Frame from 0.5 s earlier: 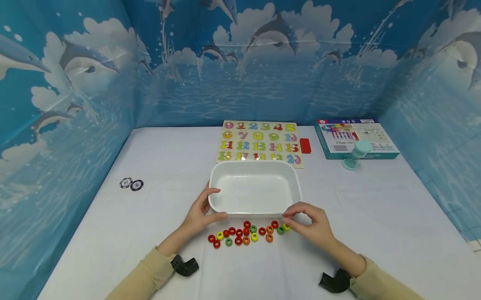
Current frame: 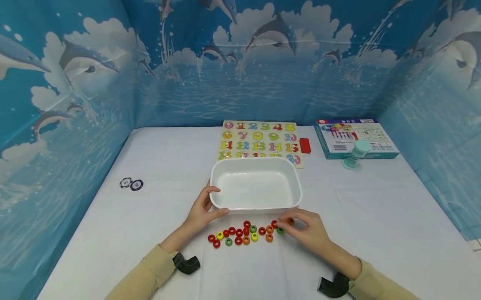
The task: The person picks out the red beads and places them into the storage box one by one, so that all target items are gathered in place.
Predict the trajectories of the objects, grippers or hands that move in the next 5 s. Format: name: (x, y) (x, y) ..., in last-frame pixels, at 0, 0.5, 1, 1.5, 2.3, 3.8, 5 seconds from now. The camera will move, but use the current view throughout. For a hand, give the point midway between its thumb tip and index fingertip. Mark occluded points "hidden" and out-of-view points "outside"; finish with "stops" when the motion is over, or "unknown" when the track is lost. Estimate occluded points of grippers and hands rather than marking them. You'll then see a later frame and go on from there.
red bead: (274, 224) (275, 224) (276, 221) (258, 173) (228, 178) stops
red bead: (262, 231) (262, 231) (262, 231) (262, 231) (262, 231) (262, 231) (256, 185)
right hand: (286, 224) (279, 225) (280, 223) (263, 176) (234, 179) (266, 233) (262, 186)

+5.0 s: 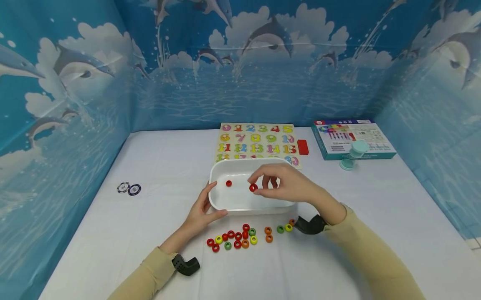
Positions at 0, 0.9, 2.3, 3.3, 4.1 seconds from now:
red bead: (253, 187) (232, 177) (233, 182) stops
red bead: (246, 227) (246, 227) (245, 227) (247, 228) (241, 162)
right hand: (260, 189) (238, 178) (252, 228) (251, 229) (247, 163)

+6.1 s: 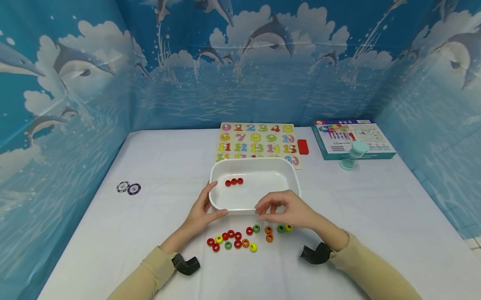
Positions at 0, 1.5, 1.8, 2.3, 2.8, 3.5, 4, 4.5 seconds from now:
red bead: (250, 231) (250, 230) (248, 185) (242, 171) (245, 179) stops
right hand: (265, 214) (255, 233) (253, 189) (248, 170) (251, 179) (253, 175) (244, 228) (241, 235)

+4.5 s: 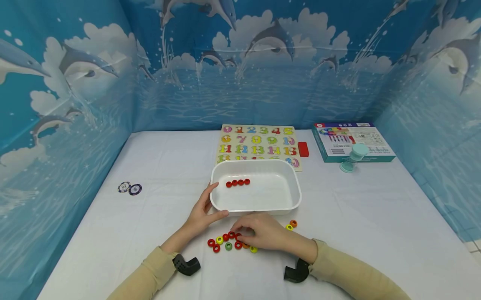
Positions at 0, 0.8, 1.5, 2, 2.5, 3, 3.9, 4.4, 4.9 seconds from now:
red bead: (238, 237) (246, 221) (249, 169) (253, 179) stops
red bead: (238, 245) (238, 245) (238, 245) (238, 245) (238, 245) (238, 245) (238, 246) (239, 242) (236, 181)
right hand: (242, 236) (250, 222) (255, 167) (258, 179) (258, 172) (252, 202) (242, 250) (244, 244) (241, 183)

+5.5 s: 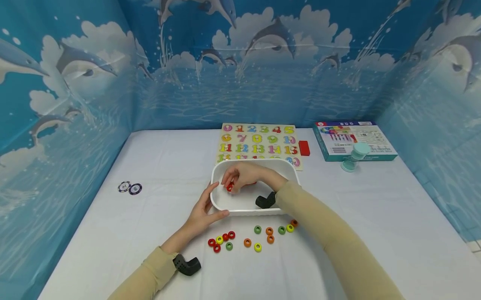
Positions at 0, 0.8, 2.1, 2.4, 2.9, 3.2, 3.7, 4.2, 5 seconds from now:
red bead: (232, 235) (232, 235) (232, 236) (236, 238) (239, 198) (232, 173) (235, 184) (235, 190) (237, 191)
right hand: (234, 189) (236, 183) (236, 238) (240, 240) (246, 199) (240, 173) (241, 184) (242, 189) (237, 223)

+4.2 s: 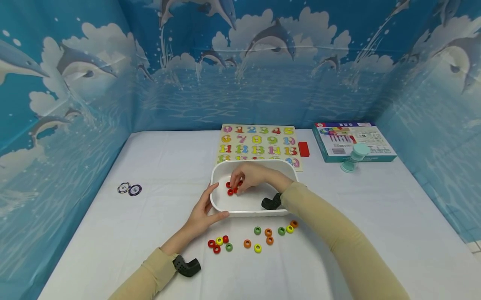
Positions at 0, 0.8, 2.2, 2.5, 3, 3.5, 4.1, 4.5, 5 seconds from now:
red bead: (225, 239) (225, 239) (236, 212) (239, 178) (239, 179) (243, 188) stops
right hand: (242, 190) (237, 224) (239, 216) (246, 180) (249, 179) (251, 188) (247, 180) (237, 222) (218, 258)

